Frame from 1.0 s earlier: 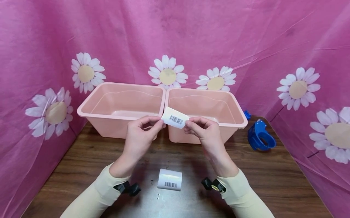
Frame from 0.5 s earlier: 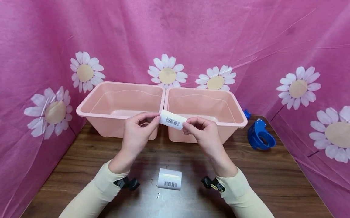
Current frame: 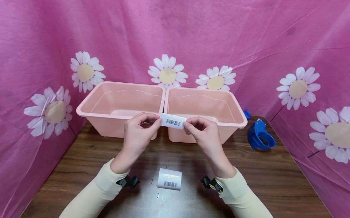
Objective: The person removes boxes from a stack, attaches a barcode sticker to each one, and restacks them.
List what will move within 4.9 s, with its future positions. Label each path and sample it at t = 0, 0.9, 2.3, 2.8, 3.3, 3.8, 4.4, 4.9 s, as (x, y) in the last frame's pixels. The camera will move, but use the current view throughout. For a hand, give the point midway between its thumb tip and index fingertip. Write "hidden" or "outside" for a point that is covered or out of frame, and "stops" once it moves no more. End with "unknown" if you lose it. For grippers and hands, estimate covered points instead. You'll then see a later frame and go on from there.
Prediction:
white barcode sticker: (173, 122) (158, 127) (120, 126) stops
left hand: (163, 119) (148, 127) (113, 130) stops
right hand: (187, 124) (171, 127) (128, 128) (129, 128) (129, 128) (129, 129) (129, 130) (126, 128)

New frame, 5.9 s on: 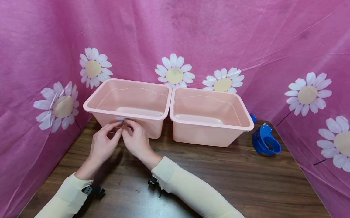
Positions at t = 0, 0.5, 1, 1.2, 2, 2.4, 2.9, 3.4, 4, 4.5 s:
left hand: (123, 126) (119, 124) (124, 124) (120, 124) (122, 124) (123, 124) (144, 141) (160, 167) (164, 181) (166, 183)
right hand: (125, 125) (133, 127) (130, 126) (134, 126) (134, 127) (138, 127) (151, 138) (171, 157) (190, 178) (187, 186)

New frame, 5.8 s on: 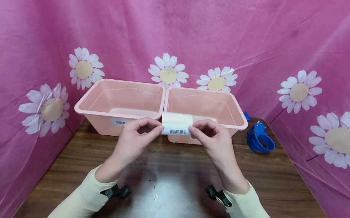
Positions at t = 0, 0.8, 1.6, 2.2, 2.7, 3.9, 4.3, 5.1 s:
white barcode sticker: (177, 129) (174, 123) (173, 122) (169, 118) (169, 119) (169, 119) (168, 123) (169, 128)
curled white sticker backing paper: (177, 122) (174, 118) (173, 116) (167, 117) (168, 118) (168, 117) (165, 120) (163, 116)
left hand: (166, 130) (160, 119) (163, 121) (169, 129) (170, 131) (171, 133) (170, 133) (163, 130)
right hand: (194, 128) (192, 121) (180, 125) (172, 131) (172, 132) (173, 133) (174, 133) (178, 132)

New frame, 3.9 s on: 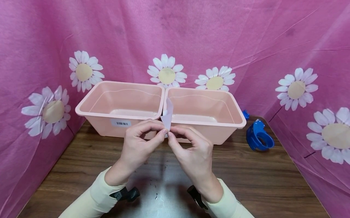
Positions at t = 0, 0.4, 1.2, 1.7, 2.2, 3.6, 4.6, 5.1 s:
white barcode sticker: (168, 119) (167, 122) (168, 127) (172, 132) (177, 134) (194, 145) (198, 149) (196, 150)
curled white sticker backing paper: (167, 116) (164, 119) (162, 116) (162, 118) (160, 123) (157, 144) (171, 177) (170, 177)
left hand: (170, 132) (170, 132) (163, 129) (160, 131) (155, 134) (145, 148) (161, 179) (158, 167)
right hand: (172, 132) (173, 132) (178, 131) (184, 132) (190, 133) (212, 144) (215, 148) (213, 149)

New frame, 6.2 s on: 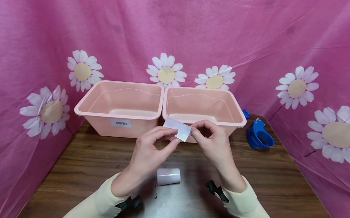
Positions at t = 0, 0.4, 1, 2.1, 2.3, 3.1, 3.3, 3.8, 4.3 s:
left hand: (182, 137) (180, 134) (182, 137) (177, 135) (177, 134) (177, 133) (175, 131) (171, 127) (174, 127)
right hand: (195, 129) (188, 133) (182, 136) (191, 126) (194, 123) (192, 127) (192, 127) (192, 128) (198, 128)

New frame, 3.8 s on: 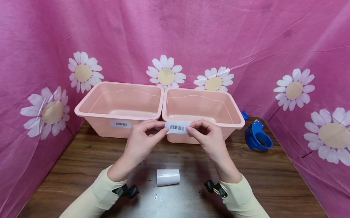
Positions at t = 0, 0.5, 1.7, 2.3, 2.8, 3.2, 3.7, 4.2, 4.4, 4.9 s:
white barcode sticker: (177, 127) (182, 128) (204, 133) (203, 132) stops
left hand: (171, 128) (174, 128) (200, 140) (199, 138) (199, 137) (198, 138) (197, 138) (208, 139) (206, 137) (198, 137)
right hand: (192, 129) (198, 129) (215, 137) (215, 134) (215, 133) (215, 132) (215, 133) (210, 133) (210, 133) (215, 134)

